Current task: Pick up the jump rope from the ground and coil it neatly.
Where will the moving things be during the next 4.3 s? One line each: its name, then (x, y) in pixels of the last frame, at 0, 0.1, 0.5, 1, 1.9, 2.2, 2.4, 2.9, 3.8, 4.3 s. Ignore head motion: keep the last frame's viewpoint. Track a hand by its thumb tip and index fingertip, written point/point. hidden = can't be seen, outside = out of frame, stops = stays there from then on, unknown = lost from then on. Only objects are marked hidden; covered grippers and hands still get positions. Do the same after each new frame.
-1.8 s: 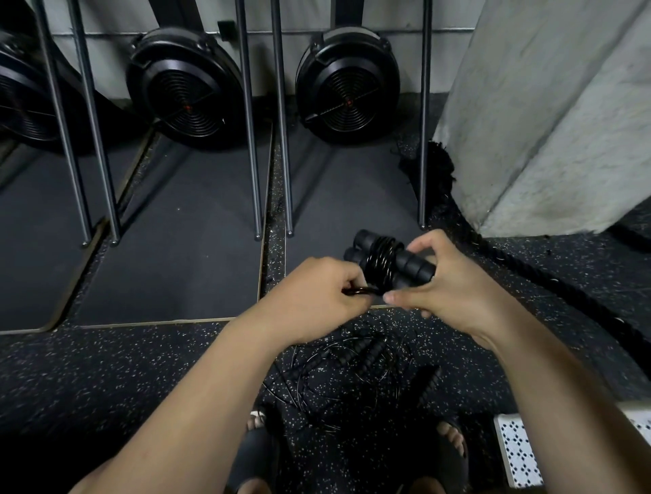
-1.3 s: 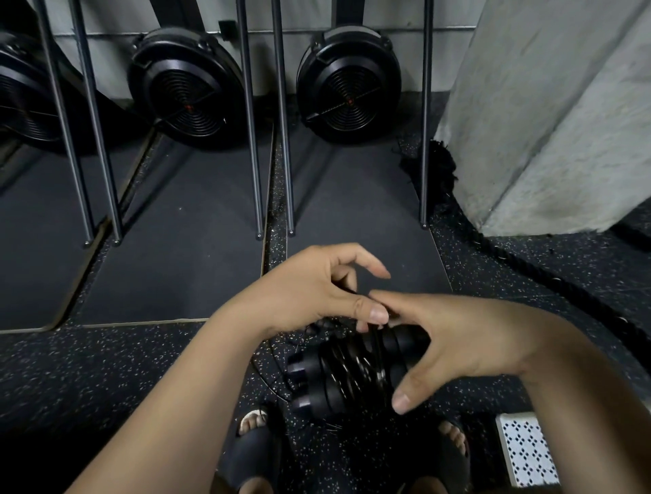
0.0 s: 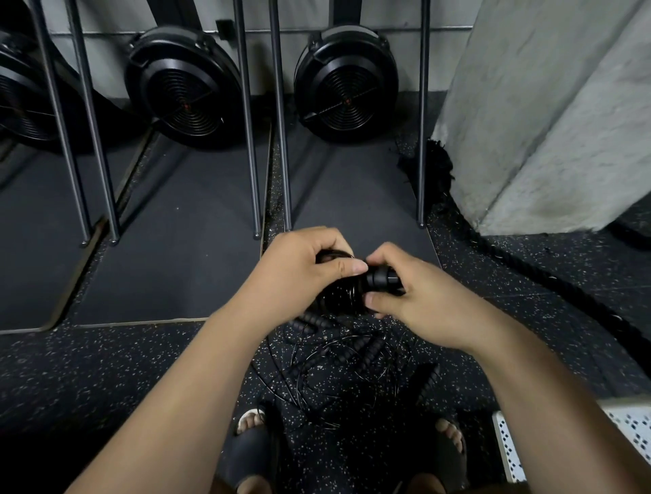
black jump rope with foam handles: (346, 289) (341, 298) (344, 290) (370, 206) (414, 201) (415, 198) (402, 200) (372, 209) (349, 244) (322, 257)
left hand: (362, 267)/(349, 269) (362, 270)/(345, 266) (318, 259)/(322, 256) (364, 244)/(372, 259) (359, 251)/(375, 247) (358, 248)/(378, 239) (356, 244)/(372, 227) (335, 242)/(338, 220) (311, 179)/(310, 222) (303, 188)/(305, 225)
right hand: (365, 298)/(367, 277) (364, 307)/(364, 289) (396, 290)/(370, 273) (395, 235)/(388, 220) (396, 235)/(404, 210) (391, 232)/(411, 195) (379, 234)/(403, 206) (372, 249)/(388, 226) (361, 271)/(352, 268) (355, 269)/(350, 289)

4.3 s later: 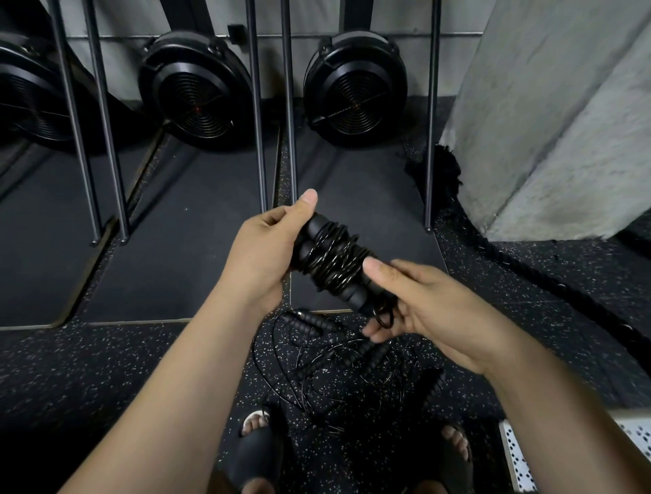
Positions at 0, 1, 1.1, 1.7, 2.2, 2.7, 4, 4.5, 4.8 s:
black jump rope with foam handles: (336, 261) (328, 253) (325, 250) (327, 239) (326, 244) (335, 277) (354, 295) (366, 301) (358, 293)
left hand: (319, 192)/(319, 228) (286, 186)/(286, 219) (276, 188)/(284, 225) (270, 176)/(281, 223) (285, 191)/(284, 230) (322, 215)/(308, 247) (350, 231)/(338, 271) (365, 235)/(339, 273) (361, 222)/(336, 265)
right hand: (369, 273)/(362, 293) (346, 308)/(327, 287) (337, 303)/(322, 297) (332, 282)/(317, 298) (352, 272)/(398, 242) (362, 310)/(380, 311) (352, 347)/(367, 312) (363, 364)/(372, 351) (352, 354)/(368, 306)

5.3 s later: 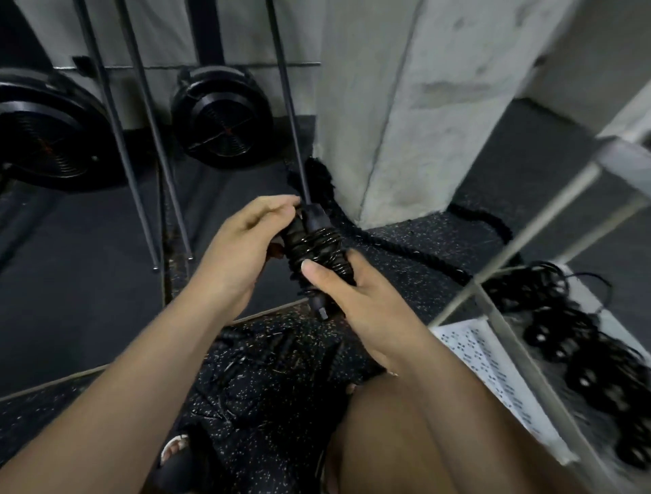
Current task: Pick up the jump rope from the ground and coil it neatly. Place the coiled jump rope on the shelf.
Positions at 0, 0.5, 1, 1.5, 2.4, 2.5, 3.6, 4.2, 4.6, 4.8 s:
black jump rope with foam handles: (318, 257) (548, 360) (461, 375) (467, 343) (460, 344) stops
black jump rope with foam handles: (295, 369) (295, 369) (295, 369) (295, 369) (295, 369) (295, 369) (304, 320) (232, 249) (235, 280) (226, 273)
left hand: (291, 209)/(302, 200) (549, 345)/(536, 323) (466, 366)/(461, 352) (453, 361)/(451, 350) (308, 352)/(312, 354) (308, 362)/(313, 358) (285, 372)/(283, 383) (243, 325)/(246, 338) (216, 261)/(222, 269) (202, 240)/(209, 245)
right hand: (306, 264)/(310, 256) (557, 372)/(545, 353) (463, 371)/(451, 386) (467, 347)/(469, 358) (361, 360)/(355, 358) (352, 369)/(339, 364) (312, 304)/(311, 294) (267, 199)/(275, 196) (237, 293)/(238, 291) (227, 289)/(233, 291)

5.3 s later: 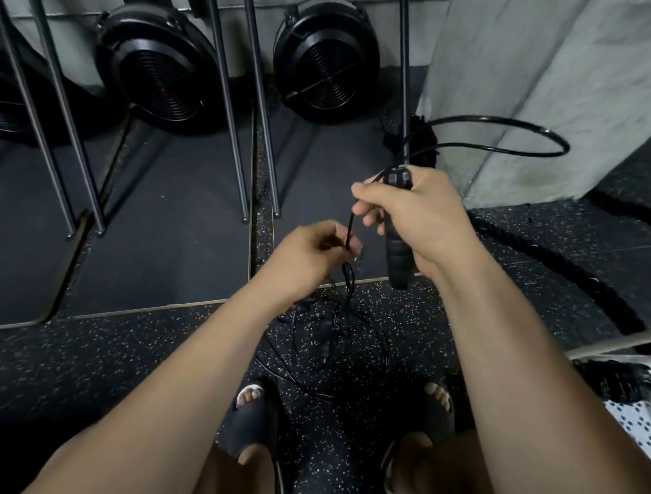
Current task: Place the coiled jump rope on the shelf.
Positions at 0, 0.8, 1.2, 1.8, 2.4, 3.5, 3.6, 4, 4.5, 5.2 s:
black jump rope with foam handles: (366, 219) (359, 220) (380, 201) (363, 213) (364, 215) (371, 211) (375, 209) (359, 229) (375, 213) (364, 231)
left hand: (347, 253)/(357, 248) (348, 223)/(348, 234) (344, 237)/(346, 246) (316, 225)/(318, 224) (341, 253)/(341, 256) (345, 251)/(347, 256) (343, 252)/(346, 257) (346, 239)/(341, 241) (341, 249)/(342, 252) (345, 254)/(345, 255)
right hand: (361, 190)/(363, 195) (348, 198)/(352, 207) (392, 145)/(391, 151) (352, 201)/(353, 207) (353, 166)/(364, 176) (378, 144)/(385, 156) (393, 134)/(394, 147) (347, 208)/(351, 213) (390, 142)/(389, 155) (349, 180)/(356, 194)

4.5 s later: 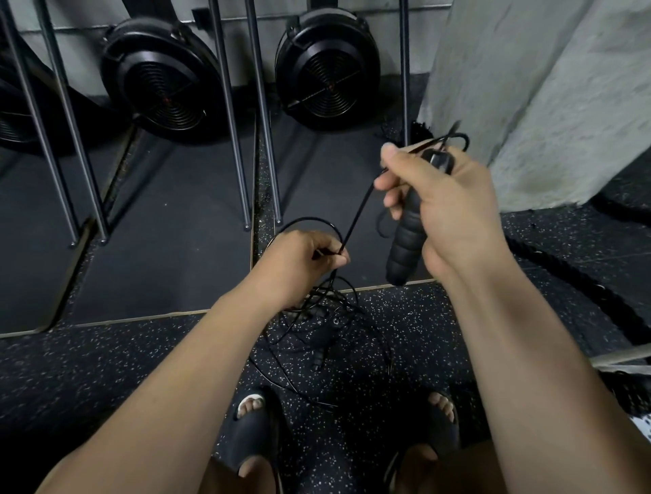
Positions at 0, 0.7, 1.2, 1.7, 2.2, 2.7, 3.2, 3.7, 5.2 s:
black jump rope with foam handles: (374, 226) (364, 244) (368, 249) (364, 238) (379, 233) (403, 226) (376, 242) (368, 248) (342, 260)
left hand: (342, 259)/(342, 262) (346, 264)/(346, 265) (352, 254)/(347, 263) (356, 260)/(361, 255) (365, 258)/(365, 234) (335, 263)/(335, 220) (336, 228)/(338, 245) (323, 208)/(329, 218) (342, 249)/(345, 244)
right hand: (389, 154)/(389, 166) (349, 192)/(356, 206) (347, 210)/(353, 213) (352, 190)/(362, 208) (383, 157)/(386, 172) (441, 137)/(438, 153) (391, 166)/(391, 175) (363, 216)/(363, 219) (346, 228)/(353, 255)

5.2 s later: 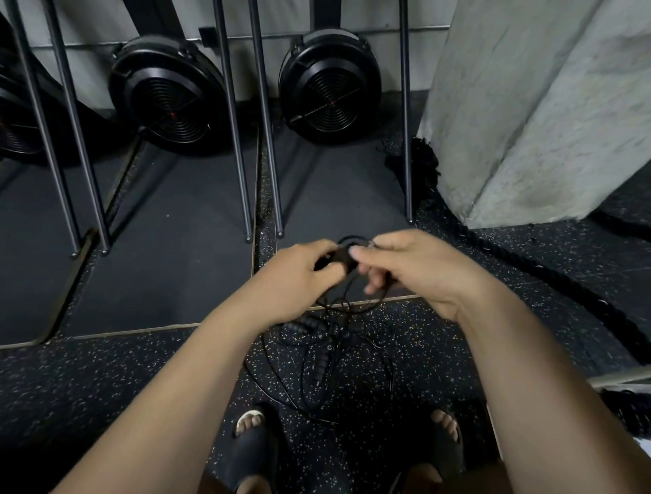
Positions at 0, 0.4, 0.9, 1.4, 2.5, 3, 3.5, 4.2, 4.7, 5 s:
black jump rope with foam handles: (346, 277) (330, 275) (323, 265) (350, 273) (339, 256) (310, 257) (299, 269) (304, 269) (380, 229) (386, 219)
left hand: (347, 266)/(349, 261) (317, 262)/(343, 249) (331, 235)/(327, 224) (382, 293)/(373, 290) (365, 275)/(358, 275) (339, 233)/(328, 238) (328, 224)/(321, 225) (332, 205)/(337, 224) (366, 305)/(366, 311) (353, 300)/(353, 310)
right hand: (351, 245)/(357, 272) (397, 249)/(387, 254) (357, 228)/(362, 254) (368, 192)/(368, 219) (384, 189)/(372, 208) (337, 278)/(347, 277) (434, 203)/(441, 179) (294, 293)/(295, 297) (388, 203)/(382, 187) (405, 201)/(403, 187)

